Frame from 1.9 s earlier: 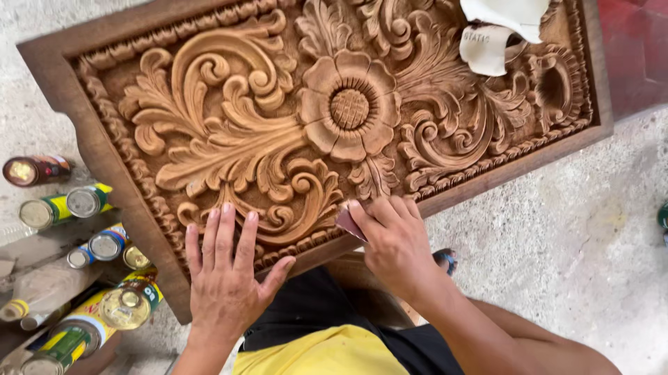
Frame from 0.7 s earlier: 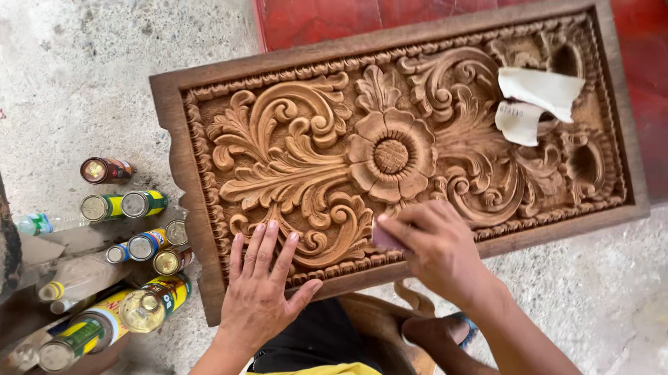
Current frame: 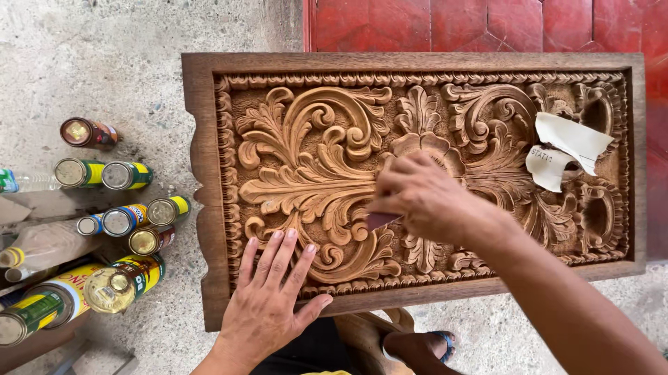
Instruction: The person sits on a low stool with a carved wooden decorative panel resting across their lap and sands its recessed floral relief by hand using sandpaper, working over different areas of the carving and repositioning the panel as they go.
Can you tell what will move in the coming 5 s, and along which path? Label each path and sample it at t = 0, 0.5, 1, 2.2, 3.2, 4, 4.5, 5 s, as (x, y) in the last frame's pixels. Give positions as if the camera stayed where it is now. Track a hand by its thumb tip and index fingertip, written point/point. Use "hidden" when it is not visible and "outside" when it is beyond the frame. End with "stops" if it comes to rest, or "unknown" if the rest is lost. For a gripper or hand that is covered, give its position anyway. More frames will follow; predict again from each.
carved wooden panel: (417, 175) (414, 177) (416, 175) (417, 172) (442, 136) (477, 156) stops
small folded sandpaper: (381, 220) (388, 220) (388, 222) (395, 225) (601, 220) (487, 226) (495, 219) (486, 229)
left hand: (327, 300)/(308, 246) (327, 296)/(308, 244) (241, 222)/(189, 184) (247, 219)/(196, 177) (403, 365)/(407, 369) (356, 242)/(332, 190) stops
right hand: (387, 222)/(359, 215) (391, 217)/(368, 209) (411, 218)/(380, 210) (395, 228)/(385, 212) (583, 219)/(588, 207) (478, 226)/(484, 237) (480, 222)/(481, 232) (466, 236)/(473, 245)

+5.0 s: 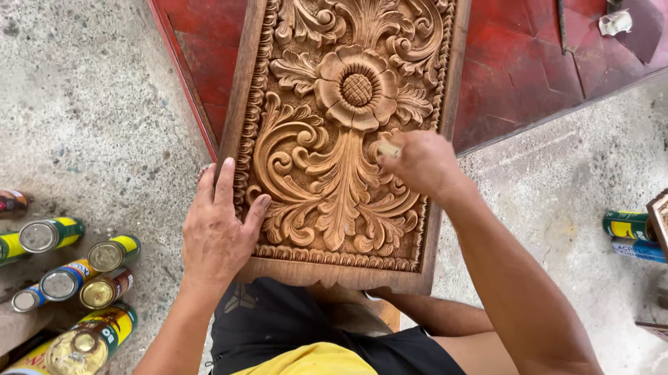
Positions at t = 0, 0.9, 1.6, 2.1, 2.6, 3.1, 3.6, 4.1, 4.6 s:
carved wooden panel: (357, 89) (354, 89) (351, 90) (362, 110) stops
small folded sandpaper: (388, 149) (388, 153) (428, 191) (459, 163) (420, 147) (419, 145) (419, 142) (443, 148) (423, 144)
left hand: (267, 198)/(226, 158) (260, 199)/(219, 158) (244, 223)/(206, 177) (348, 283)/(347, 256) (305, 187)/(288, 150) (305, 184)/(290, 149) stops
right hand: (374, 161)/(384, 167) (372, 161)/(392, 166) (420, 183)/(427, 183) (447, 161)/(444, 167) (411, 148)/(422, 161) (408, 143)/(413, 155) (412, 146)/(417, 154) (425, 149)/(427, 155) (411, 150)/(420, 160)

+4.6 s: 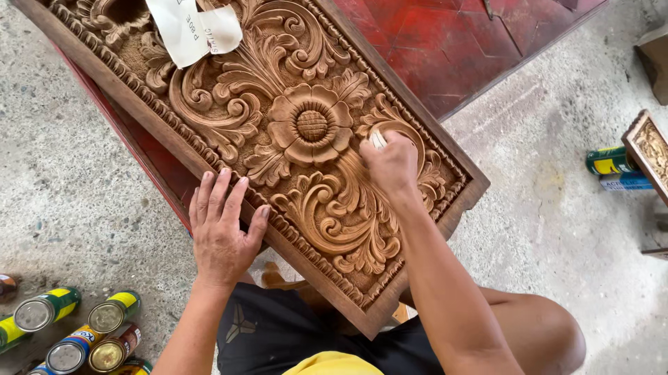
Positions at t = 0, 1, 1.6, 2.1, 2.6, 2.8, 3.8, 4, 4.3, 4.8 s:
carved wooden panel: (311, 124) (310, 124) (307, 126) (302, 127) (298, 129) (297, 129) (299, 125) (303, 122) (295, 118) (287, 129)
small folded sandpaper: (377, 140) (394, 138) (369, 133) (357, 153) (364, 143) (346, 144) (457, 138) (462, 175) (460, 182) (449, 187)
left hand: (265, 207)/(243, 180) (264, 206)/(241, 179) (257, 208)/(237, 182) (250, 211)/(233, 184) (247, 211)/(229, 184) (246, 211)/(228, 184) (245, 207)/(229, 180) (248, 204)/(227, 177) (289, 266)/(257, 238) (296, 235)/(278, 212)
right hand: (368, 147)/(378, 155) (376, 142)/(379, 146) (363, 140)/(368, 145) (348, 154)/(369, 152) (363, 150)/(373, 161) (356, 146)/(364, 154) (442, 146)/(458, 153) (454, 181)/(453, 178) (449, 193)/(452, 192) (433, 200)/(438, 201)

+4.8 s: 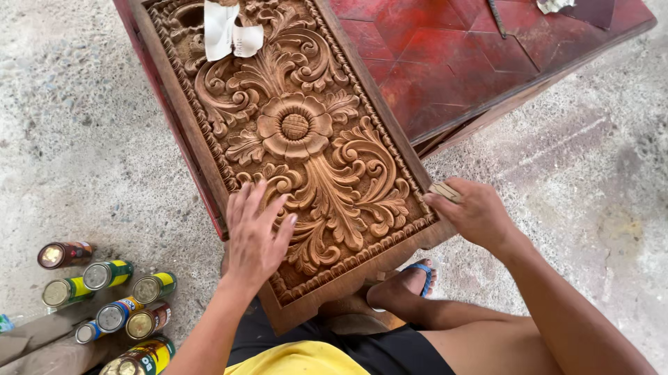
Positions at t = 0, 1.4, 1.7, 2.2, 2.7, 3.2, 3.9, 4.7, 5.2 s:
small folded sandpaper: (446, 192) (367, 142) (363, 144) (359, 159) (354, 156) (355, 145) (354, 157) (367, 157) (310, 175)
left hand: (290, 218)/(279, 197) (272, 206)/(261, 186) (270, 206)/(260, 187) (270, 207)/(261, 189) (269, 207)/(260, 188) (265, 208)/(257, 190) (261, 211)/(253, 192) (264, 211)/(254, 193) (321, 175)/(316, 172)
right hand: (427, 202)/(436, 206) (353, 159)/(362, 161) (353, 155)/(367, 157) (356, 160)/(361, 170) (351, 161)/(360, 163) (348, 163)/(363, 160) (345, 161)/(365, 160) (366, 164)/(370, 159) (376, 194)/(390, 149)

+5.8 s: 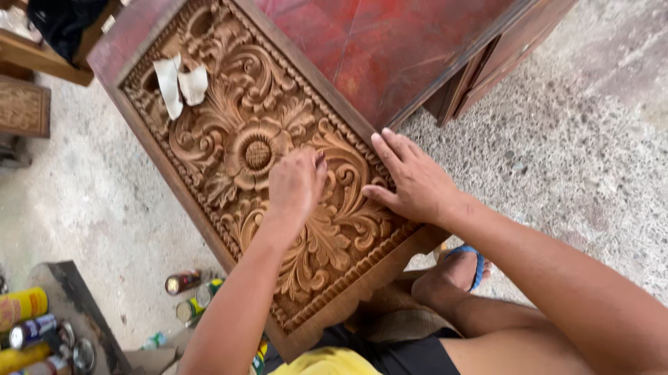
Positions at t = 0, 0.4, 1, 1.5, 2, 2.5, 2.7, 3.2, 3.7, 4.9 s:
carved wooden panel: (257, 154) (258, 153) (258, 155) (259, 153) (257, 155) (257, 155) (257, 155) (257, 155) (257, 155) (283, 151)
small folded sandpaper: (318, 159) (309, 166) (313, 152) (278, 178) (346, 267) (387, 287) (385, 293) (389, 296) (397, 297) (458, 202)
left hand: (318, 164)/(311, 168) (317, 164)/(308, 170) (319, 163)/(312, 168) (284, 183)/(284, 173) (350, 322)/(332, 271) (308, 340)/(302, 311) (296, 337)/(294, 323) (258, 301)/(252, 295) (265, 302)/(257, 293) (316, 294)/(333, 288)
right hand: (366, 191)/(379, 133) (365, 191)/(379, 134) (367, 191)/(380, 133) (375, 189)/(387, 135) (358, 272)/(358, 269) (403, 285)/(404, 267) (403, 293)/(399, 272) (406, 296)/(401, 276) (409, 294)/(407, 272) (461, 200)/(468, 199)

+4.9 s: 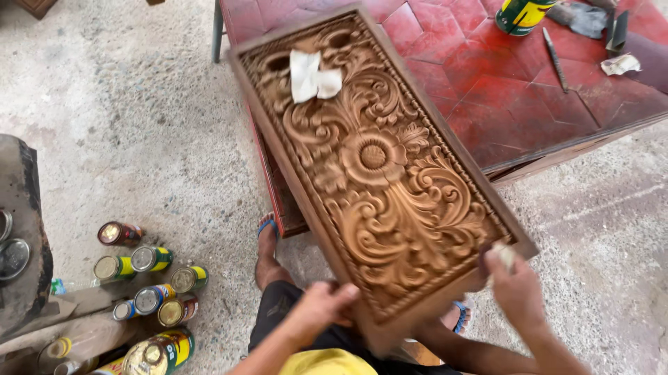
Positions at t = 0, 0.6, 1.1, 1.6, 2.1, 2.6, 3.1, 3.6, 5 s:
carved wooden panel: (373, 157) (384, 177) (355, 143) (370, 148) stops
small folded sandpaper: (501, 255) (517, 256) (501, 131) (472, 97) stops
larger torn sandpaper sheet: (304, 75) (304, 75) (304, 75) (304, 75) (304, 75) (266, 152) (282, 140) (413, 227) (387, 191)
left hand: (354, 287)/(357, 290) (246, 117)/(197, 113) (216, 188)/(164, 208) (237, 246)/(200, 259) (213, 270)/(197, 259) (286, 174)/(284, 153) (289, 155)/(290, 147) (338, 179)/(333, 174) (361, 240)/(349, 182)
right hand: (491, 258)/(490, 260) (520, 248)/(509, 250) (502, 133)/(495, 141) (471, 124)/(474, 124) (433, 195)/(445, 172) (444, 228)/(450, 207) (425, 273)/(423, 261) (416, 212)/(397, 205) (395, 199)/(394, 186)

